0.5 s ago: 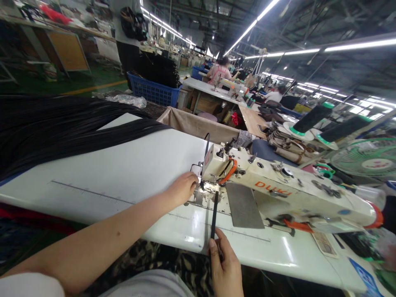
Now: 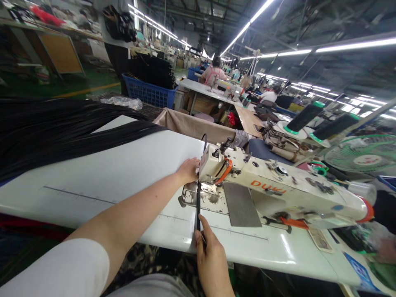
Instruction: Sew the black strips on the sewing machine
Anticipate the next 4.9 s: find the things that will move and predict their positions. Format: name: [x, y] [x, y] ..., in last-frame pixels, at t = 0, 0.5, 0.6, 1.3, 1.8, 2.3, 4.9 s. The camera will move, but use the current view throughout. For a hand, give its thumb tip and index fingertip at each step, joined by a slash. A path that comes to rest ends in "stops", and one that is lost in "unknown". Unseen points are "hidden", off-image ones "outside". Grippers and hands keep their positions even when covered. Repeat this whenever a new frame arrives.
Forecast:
long black strip: [203, 150] [203, 150] [202, 150] [200, 149] [173, 150] [153, 161] hidden
long black strip: [198, 210] [198, 209] [199, 209] [198, 204] [198, 197] [198, 193] [200, 190]
small metal thread snips: hidden hidden hidden hidden [191, 215] [180, 204] [197, 221]
right hand: [200, 232]/[199, 216] [199, 229]/[200, 215] [199, 228]/[200, 215] [201, 221]/[200, 209] [189, 218]/[188, 218] [178, 195]/[172, 201] [200, 219]/[201, 204]

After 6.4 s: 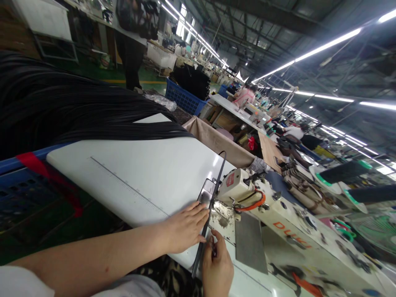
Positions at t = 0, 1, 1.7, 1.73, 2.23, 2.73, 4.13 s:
long black strip: [212, 204] [220, 178] [223, 175] [223, 175] [224, 169] [218, 168] [192, 173]
left hand: [207, 241]/[211, 214] [206, 237]/[209, 214] [207, 220]/[212, 206] [207, 220]/[212, 206] [210, 196]/[215, 196] [213, 196]/[217, 194] [203, 213]/[206, 212]

